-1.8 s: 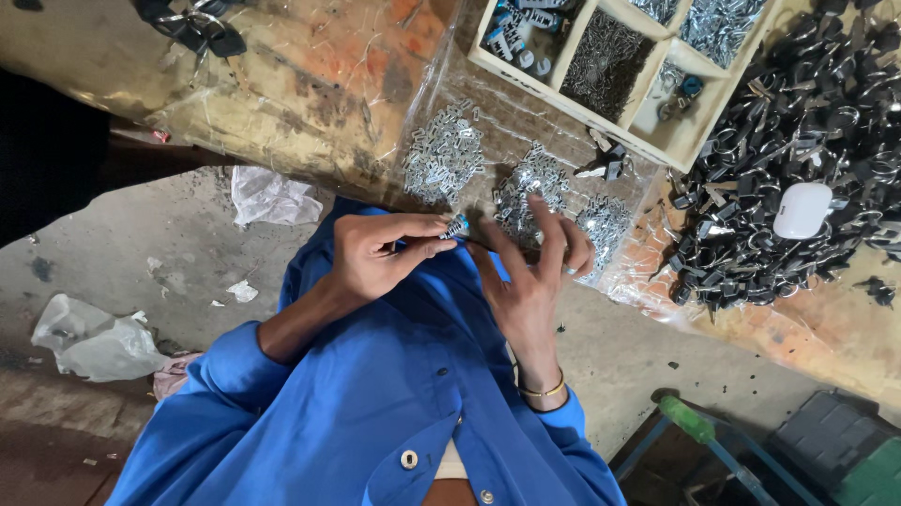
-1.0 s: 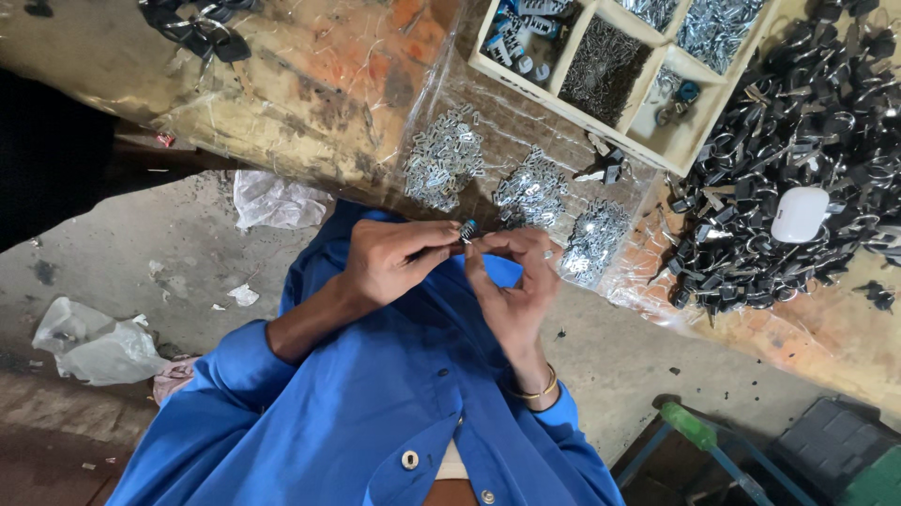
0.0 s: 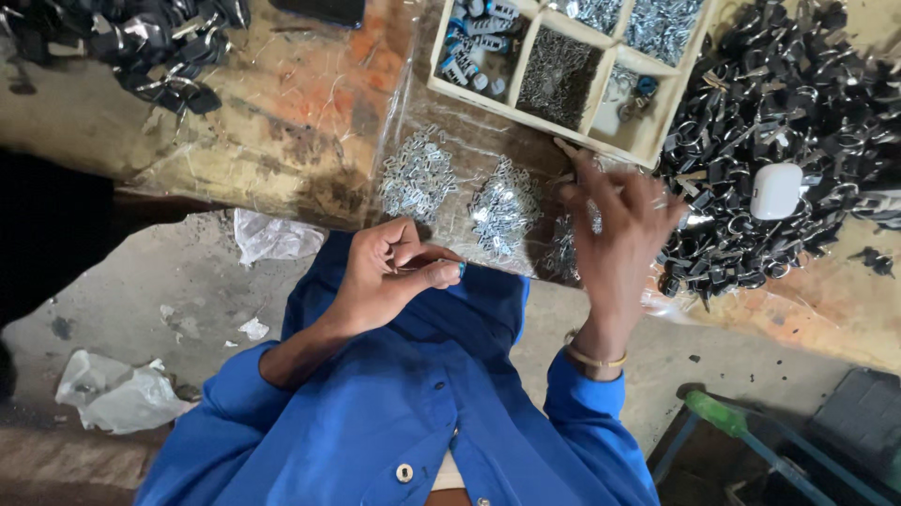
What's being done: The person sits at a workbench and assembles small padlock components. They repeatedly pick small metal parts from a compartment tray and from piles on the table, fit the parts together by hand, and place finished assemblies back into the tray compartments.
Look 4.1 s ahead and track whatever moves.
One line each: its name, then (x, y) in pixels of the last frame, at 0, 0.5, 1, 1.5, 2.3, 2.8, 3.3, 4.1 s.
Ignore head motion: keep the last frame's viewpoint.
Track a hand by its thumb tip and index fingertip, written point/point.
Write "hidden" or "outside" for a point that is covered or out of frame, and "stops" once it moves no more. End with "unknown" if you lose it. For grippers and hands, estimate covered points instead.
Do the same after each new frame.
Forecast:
silver lock cylinder with blue cap: (456, 268) (440, 262) (424, 255) (428, 255) (437, 342) hidden hidden hidden
black-headed keys on a ring: (581, 171) (532, 267) (534, 288) (478, 264) hidden hidden hidden hidden
left hand: (452, 267)/(403, 265) (426, 257)/(376, 254) (410, 255)/(359, 250) (411, 249)/(360, 247) (414, 331)/(389, 306) (425, 301)/(421, 274) (459, 80)/(460, 57) (475, 93)/(475, 99)
right hand: (571, 201)/(577, 170) (507, 266)/(518, 250) (506, 283)/(511, 267) (475, 269)/(473, 255) (480, 336)/(457, 333) (709, 228)/(708, 207) (655, 229)/(665, 218) (575, 178)/(578, 155)

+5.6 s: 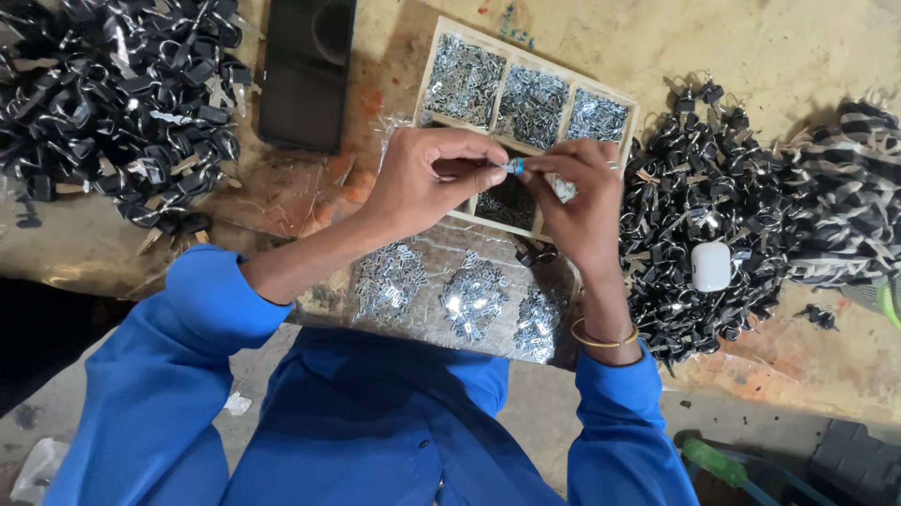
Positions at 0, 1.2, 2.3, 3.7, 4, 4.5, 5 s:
silver lock cylinder with blue cap: (511, 167) (496, 178) (495, 175) (502, 173) (503, 175) (503, 174) (497, 180)

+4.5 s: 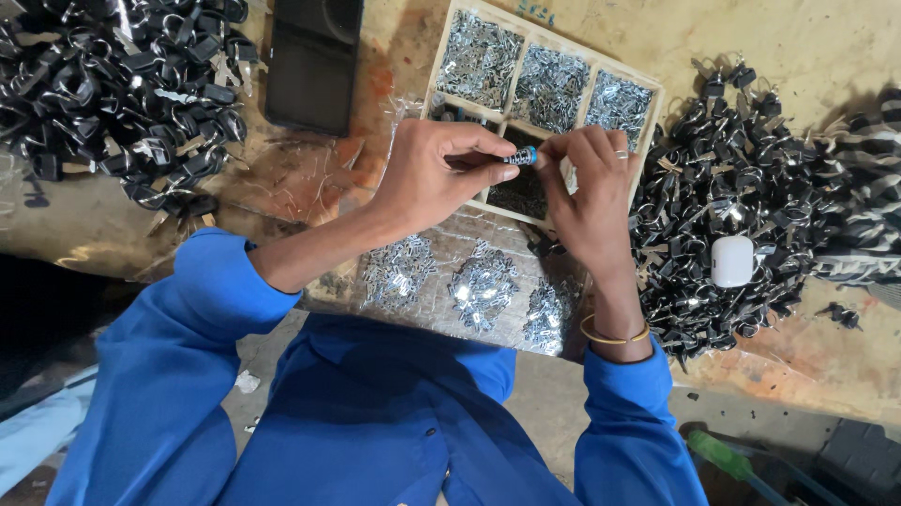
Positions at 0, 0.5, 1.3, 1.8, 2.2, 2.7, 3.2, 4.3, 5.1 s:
silver lock cylinder with blue cap: (521, 157) (515, 164) (511, 169) (511, 168) (520, 168) (517, 169) (520, 168) (516, 168) (510, 173)
left hand: (512, 170)/(514, 149) (512, 176)/(514, 152) (510, 178)/(512, 157) (510, 180)/(511, 158) (509, 177)/(512, 154) (507, 175)/(517, 155) (503, 172)/(510, 155) (507, 176)/(509, 160) (507, 182)/(507, 166)
right hand: (539, 159)/(548, 156) (533, 167)/(534, 153) (523, 173)/(528, 158) (526, 169)/(534, 161) (543, 162)/(542, 148) (535, 174)/(538, 156) (544, 161)/(542, 141) (532, 162)/(532, 156) (525, 173)/(526, 161)

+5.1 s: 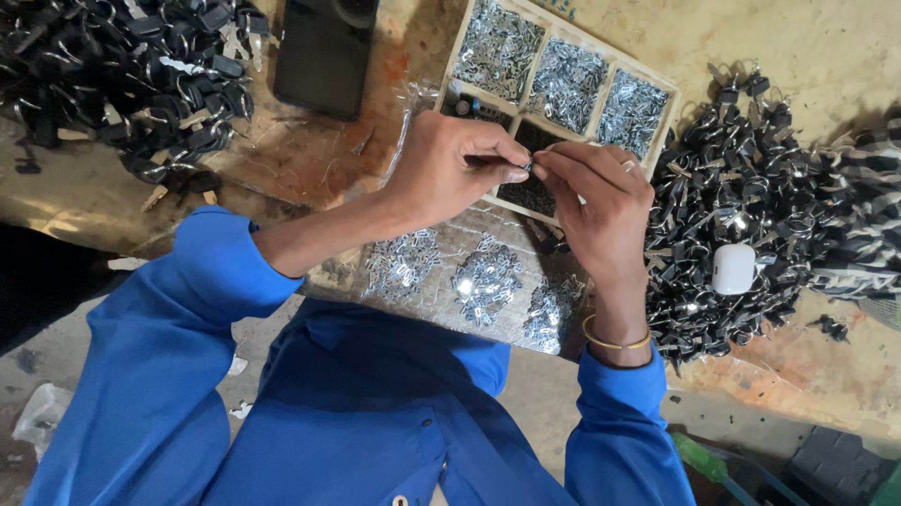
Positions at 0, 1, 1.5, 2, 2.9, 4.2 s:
silver lock cylinder with blue cap: (527, 166) (534, 162) (533, 167) (509, 218) (434, 346) (408, 326)
left hand: (523, 174)/(524, 158) (518, 171)/(517, 155) (519, 173)/(519, 160) (491, 225)/(489, 211) (423, 355)/(424, 335) (396, 342)/(392, 325)
right hand: (542, 166)/(544, 154) (562, 166)/(564, 141) (603, 183)/(604, 169) (548, 274)/(552, 262) (485, 363)/(524, 334) (427, 345)/(427, 325)

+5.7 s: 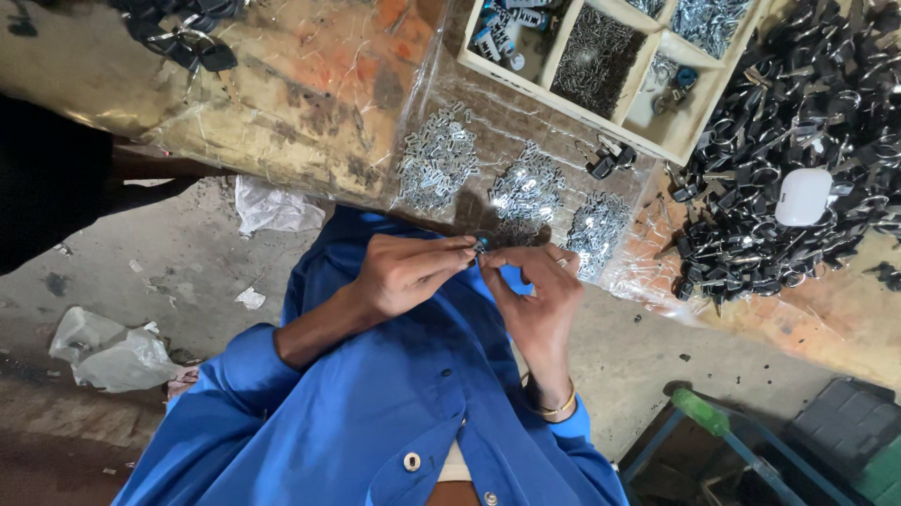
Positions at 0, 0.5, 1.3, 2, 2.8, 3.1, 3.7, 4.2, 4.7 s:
silver lock cylinder with blue cap: (477, 246) (462, 235) (486, 250) (488, 252) (490, 250) (493, 252) (486, 262) (474, 246) (478, 244)
left hand: (462, 264)/(465, 254) (450, 251)/(447, 234) (470, 268)/(474, 259) (475, 266)/(475, 247) (478, 268)/(477, 246) (480, 270)/(478, 247) (474, 274)/(473, 256) (462, 259)/(459, 241) (461, 258)/(465, 238)
right hand: (485, 259)/(499, 258) (486, 256)/(489, 249) (490, 270)/(505, 260) (525, 275)/(532, 273) (510, 263)/(513, 262) (503, 264)/(514, 266) (531, 276)/(553, 260) (529, 280)/(536, 278) (485, 261)/(500, 245)

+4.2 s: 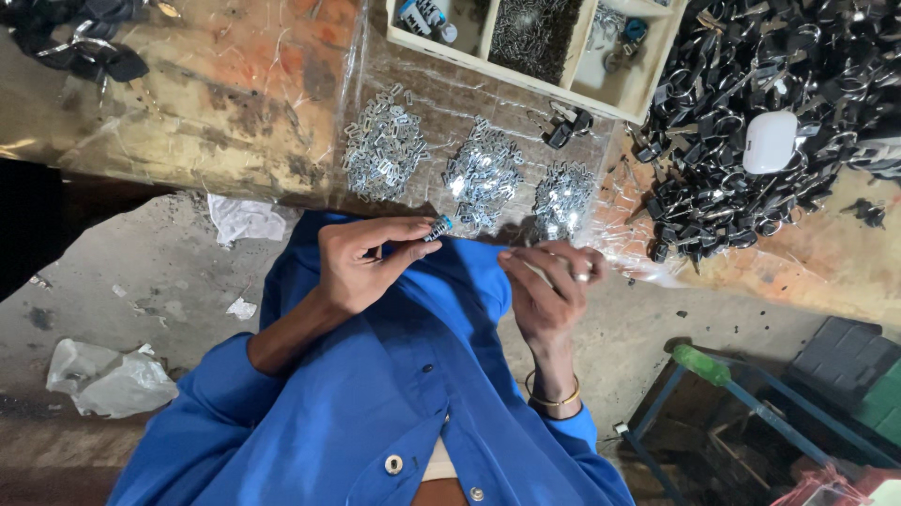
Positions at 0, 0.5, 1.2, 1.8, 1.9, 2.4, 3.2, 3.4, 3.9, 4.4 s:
silver lock cylinder with blue cap: (438, 229) (442, 227) (409, 220) (387, 215) (398, 218) (416, 220) (426, 229) (433, 224) (441, 225) hidden
black-headed keys on a ring: (567, 126) (567, 126) (567, 126) (567, 126) (567, 126) (567, 126) (578, 148) (623, 229) (496, 224) hidden
left hand: (427, 245)/(422, 226) (427, 244)/(427, 222) (394, 241)/(390, 225) (375, 231)/(370, 213) (387, 234)/(378, 215) (401, 243)/(396, 222) (430, 240)/(425, 210) (433, 232)/(431, 210) (439, 230)/(437, 210) (440, 297)/(436, 273)
right hand: (501, 258)/(507, 255) (450, 243)/(463, 225) (415, 244)/(410, 229) (427, 225)/(425, 209) (443, 221)/(439, 207) (423, 236)/(439, 222) (560, 153)/(586, 137) (628, 199)/(639, 204) (480, 237)/(484, 216) (711, 132)/(736, 97)

